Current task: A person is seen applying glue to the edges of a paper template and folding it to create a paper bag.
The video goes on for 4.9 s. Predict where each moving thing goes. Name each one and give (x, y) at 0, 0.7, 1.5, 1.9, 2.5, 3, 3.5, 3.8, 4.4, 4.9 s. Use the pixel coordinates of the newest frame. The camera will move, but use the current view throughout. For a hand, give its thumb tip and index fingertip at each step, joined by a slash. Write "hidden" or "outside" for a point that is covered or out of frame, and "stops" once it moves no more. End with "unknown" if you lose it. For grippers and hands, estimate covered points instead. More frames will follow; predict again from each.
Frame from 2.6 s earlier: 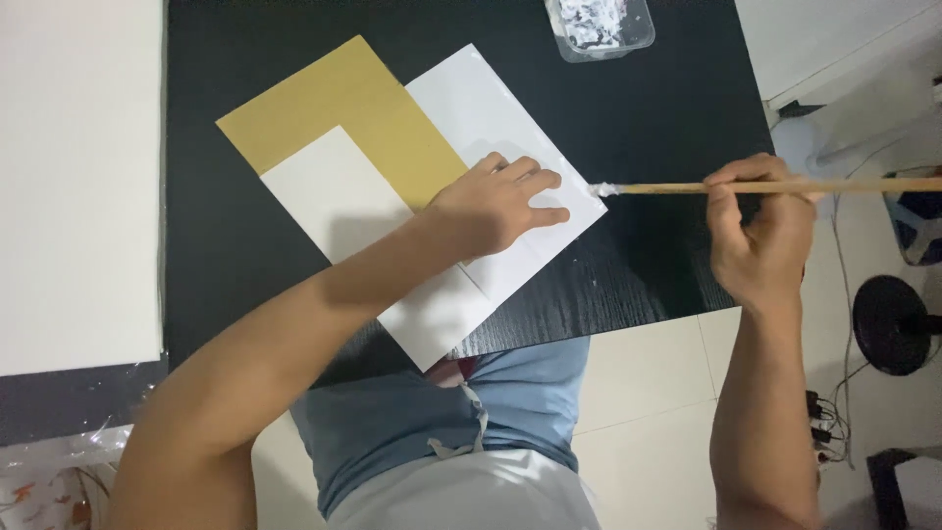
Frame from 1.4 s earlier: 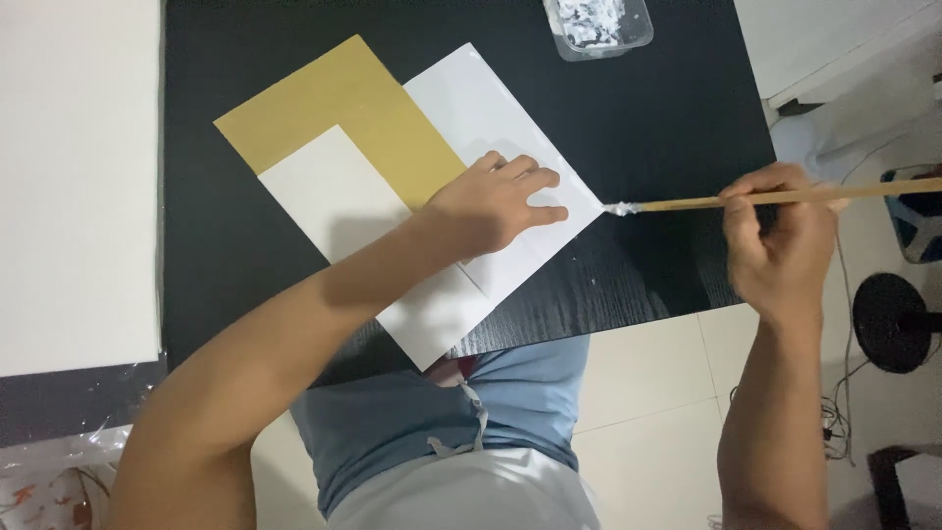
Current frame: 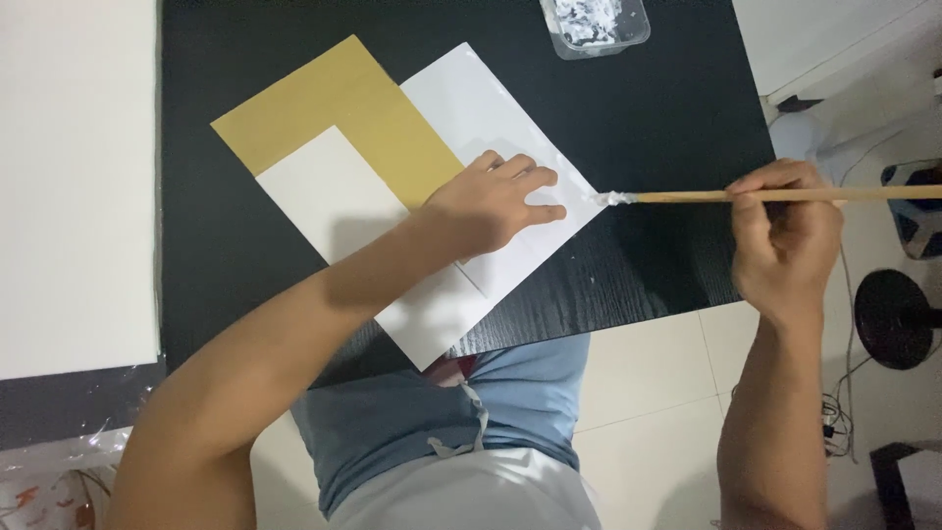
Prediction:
long wooden glue brush: (783, 194) (785, 198) (780, 210) (781, 217) (784, 191) (749, 179) (746, 183) (752, 181) (757, 176) (755, 169)
left hand: (508, 207)/(559, 211) (509, 201)/(558, 210) (505, 211)/(561, 211) (511, 200)/(558, 209) (503, 213)/(559, 213) (512, 201)/(539, 186) stops
right hand: (744, 185)/(733, 189) (741, 184)/(729, 193) (701, 204)/(692, 211) (718, 205)/(710, 212) (753, 173)/(747, 181) (679, 160)/(678, 160) (673, 169)/(673, 168) (689, 165)/(686, 166) (697, 164)/(693, 164) (695, 159)/(689, 160)

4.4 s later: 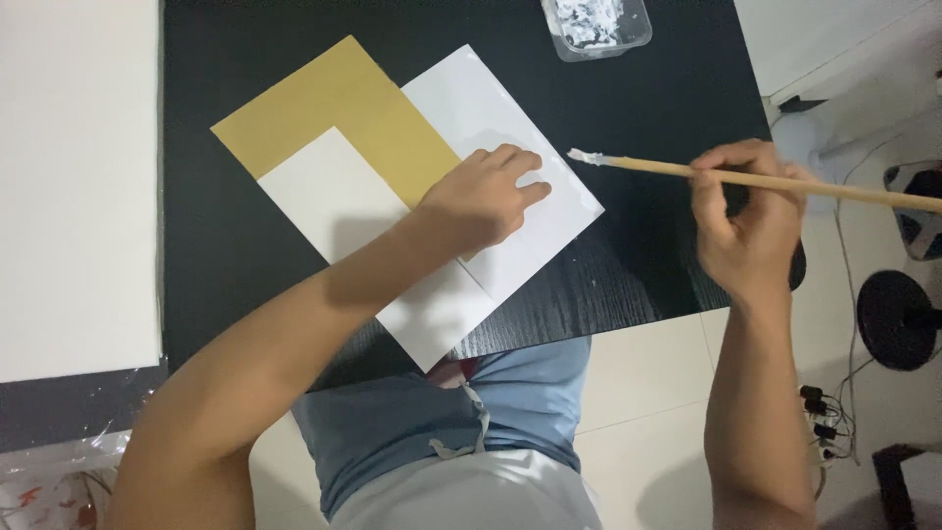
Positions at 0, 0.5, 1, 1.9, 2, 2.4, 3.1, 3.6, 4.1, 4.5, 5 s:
long wooden glue brush: (760, 180) (758, 172) (764, 173) (761, 170) (763, 171) (777, 171) (749, 139) (742, 122) (707, 136) (755, 137) (668, 78)
left hand: (517, 209)/(544, 188) (516, 201)/(542, 186) (515, 194)/(542, 186) (513, 207)/(544, 189) (514, 204)/(544, 188) (513, 199)/(543, 186) (514, 203)/(543, 189) (513, 203)/(544, 187) (513, 201)/(545, 185) (521, 208)/(543, 190) (452, 110)/(457, 90)
right hand: (700, 168)/(696, 168) (698, 162)/(692, 163) (701, 162)/(699, 170) (683, 161)/(684, 165) (677, 168)/(676, 176) (730, 159)/(729, 163) (658, 141)/(651, 147) (661, 106)/(648, 111) (633, 117)/(624, 125) (684, 129)/(675, 153) (609, 52)/(602, 67)

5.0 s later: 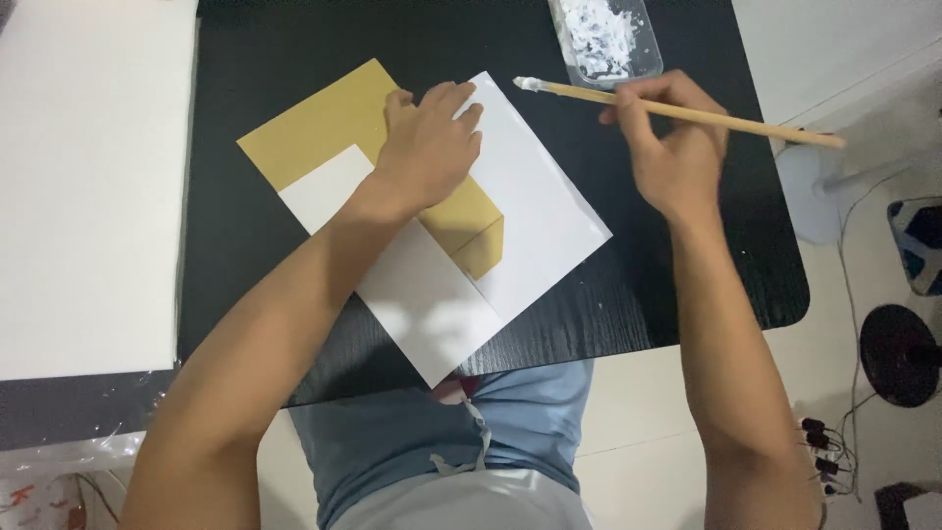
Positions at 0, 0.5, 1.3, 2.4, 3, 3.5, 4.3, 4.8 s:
long wooden glue brush: (680, 112) (625, 94) (650, 63) (631, 74) (632, 79) (623, 82) (652, 116) (714, 165)
right hand: (624, 86)/(617, 99) (574, 80)/(571, 80) (587, 62)/(582, 67) (571, 66)/(570, 66) (578, 67)/(572, 58) (567, 77)/(564, 77) (588, 114)/(590, 117) (634, 163)/(636, 171)

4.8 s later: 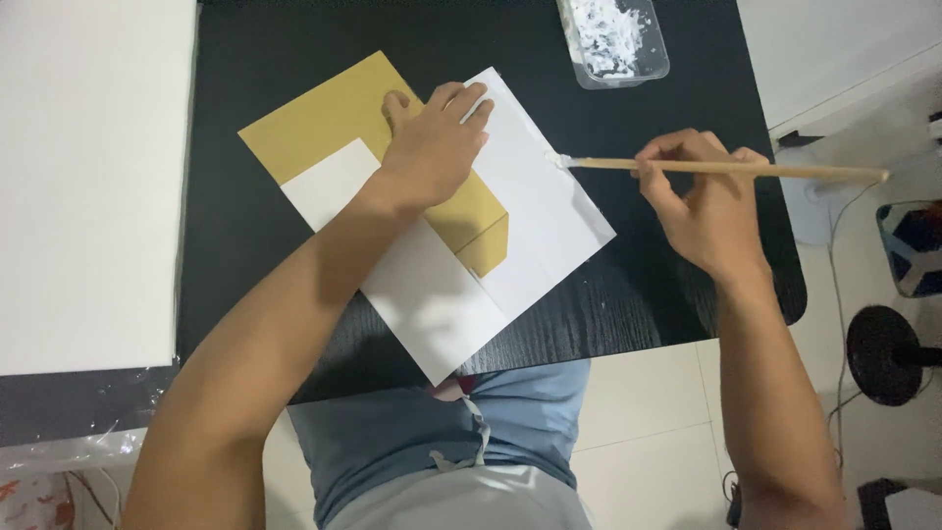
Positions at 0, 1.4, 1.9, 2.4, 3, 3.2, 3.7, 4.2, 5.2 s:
long wooden glue brush: (723, 168) (691, 67) (646, 72) (662, 62) (673, 33) (634, 46) (644, 33) (638, 20) (685, 32)
right hand: (643, 164)/(644, 171) (613, 57)/(615, 78) (577, 72)/(579, 78) (588, 70)/(591, 77) (597, 38)/(596, 45) (565, 56)/(565, 64) (589, 59)/(584, 66) (594, 38)/(586, 56) (594, 50)/(595, 56)

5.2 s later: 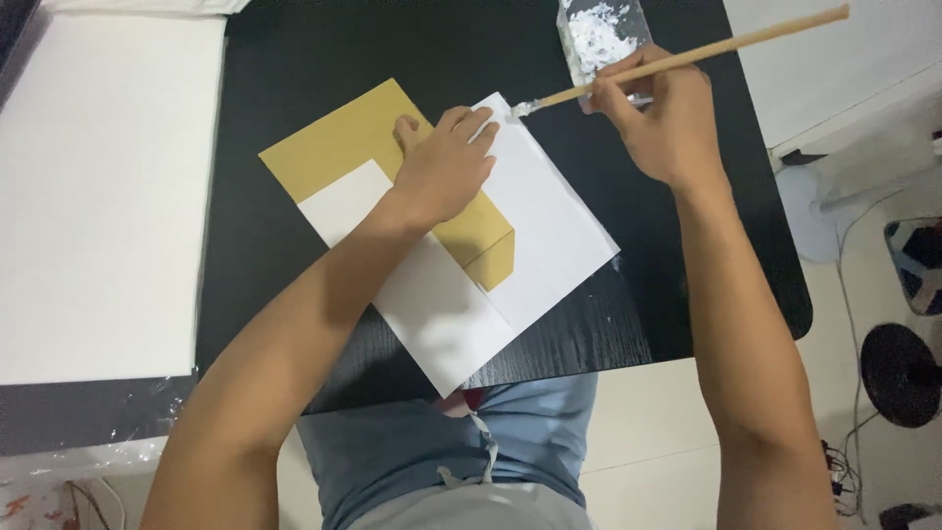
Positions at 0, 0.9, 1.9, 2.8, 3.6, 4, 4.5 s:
long wooden glue brush: (680, 60) (662, 108) (684, 82) (703, 105) (694, 122) (727, 152) (791, 167)
right hand: (595, 77)/(596, 83) (590, 105)/(591, 116) (601, 114)/(611, 121) (622, 139)/(623, 161) (612, 130)/(623, 158) (638, 166)/(651, 196) (686, 195)/(704, 225)

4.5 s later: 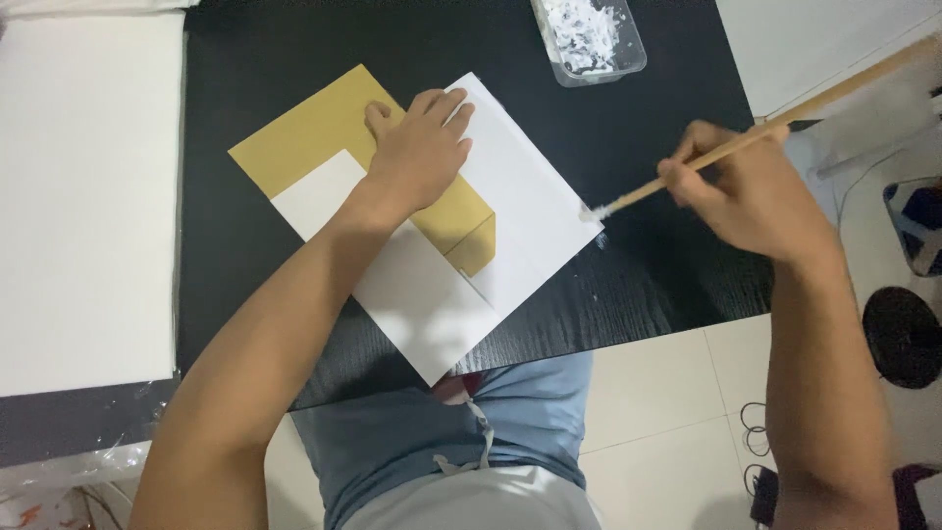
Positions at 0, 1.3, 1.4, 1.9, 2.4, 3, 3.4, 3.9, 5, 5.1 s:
long wooden glue brush: (764, 128) (765, 142) (766, 145) (778, 151) (769, 137) (621, 83) (636, 70) (638, 54) (639, 92) (642, 97)
right hand: (660, 165)/(681, 195) (684, 149)/(692, 171) (662, 163)/(667, 182) (686, 168)/(694, 196) (677, 138)/(682, 134) (557, 82)/(552, 80) (564, 83)/(559, 81) (565, 70)/(560, 69) (569, 92)/(571, 103) (572, 96)/(576, 109)

